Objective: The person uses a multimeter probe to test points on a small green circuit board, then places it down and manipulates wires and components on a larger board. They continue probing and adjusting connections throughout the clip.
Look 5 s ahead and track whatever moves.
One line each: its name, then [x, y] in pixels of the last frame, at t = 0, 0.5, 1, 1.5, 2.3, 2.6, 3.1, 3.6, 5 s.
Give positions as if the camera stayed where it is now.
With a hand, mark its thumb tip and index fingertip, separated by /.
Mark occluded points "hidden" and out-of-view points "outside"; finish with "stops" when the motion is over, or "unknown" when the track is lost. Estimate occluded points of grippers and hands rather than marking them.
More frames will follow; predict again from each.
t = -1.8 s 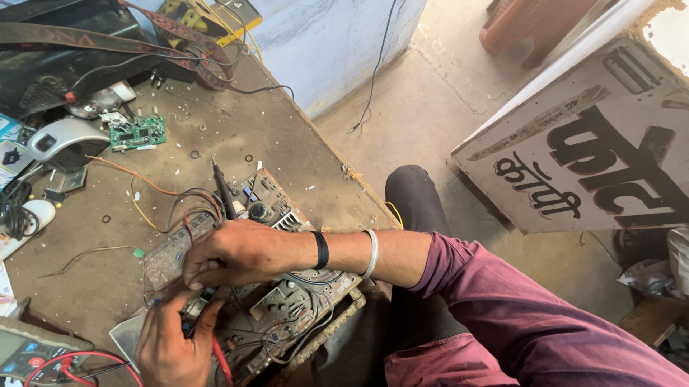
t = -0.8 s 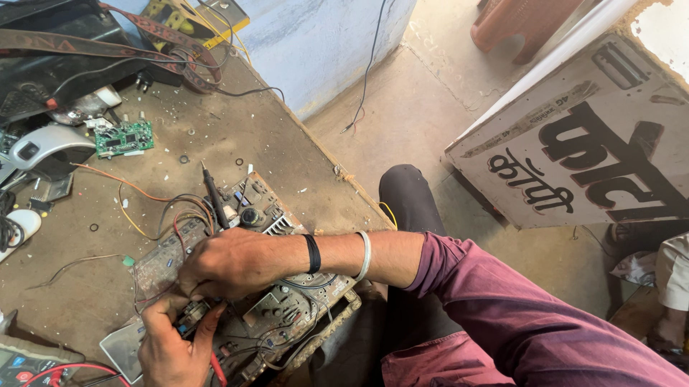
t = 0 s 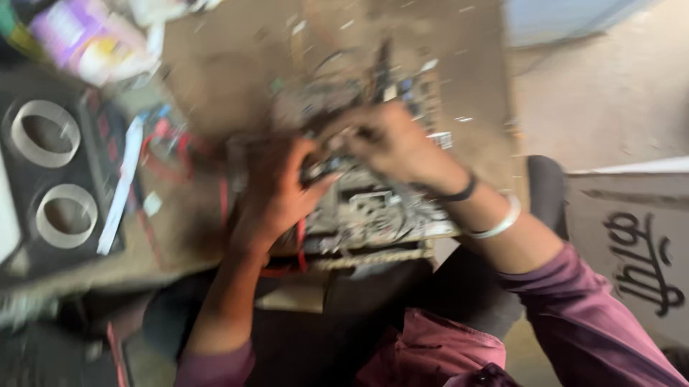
small green circuit board: [319, 168] [304, 166] [299, 157] [296, 157] [290, 153] [287, 150] [286, 146] [292, 157] hidden
left hand: [334, 180]/[314, 150] [328, 178]/[302, 145] [319, 167]/[295, 131] [288, 139]/[290, 130] [304, 164]/[291, 143] [301, 164]/[289, 139] [297, 166]/[287, 143] [292, 154]/[291, 140] unknown
right hand: [333, 140]/[324, 135] [322, 153]/[316, 147] [316, 143]/[317, 137] [319, 132]/[318, 126] [317, 159]/[313, 150] [319, 161]/[313, 152] [321, 159]/[315, 149] [333, 163]/[324, 151] unknown

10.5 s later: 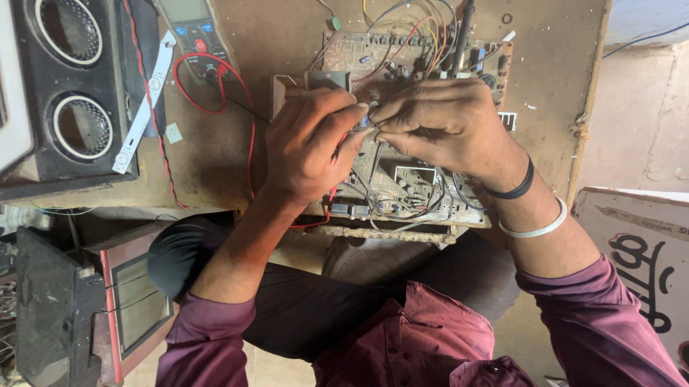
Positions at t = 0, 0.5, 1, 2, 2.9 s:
small green circuit board: [358, 117] [356, 117] [359, 115] [395, 117] [459, 178]
left hand: [364, 129]/[359, 111] [363, 126]/[357, 106] [363, 124]/[357, 106] [373, 129]/[371, 109] [471, 321]/[486, 290]
right hand: [383, 139]/[394, 130] [379, 139]/[394, 132] [382, 137]/[387, 126] [409, 116]/[415, 109] [581, 155]/[605, 130]

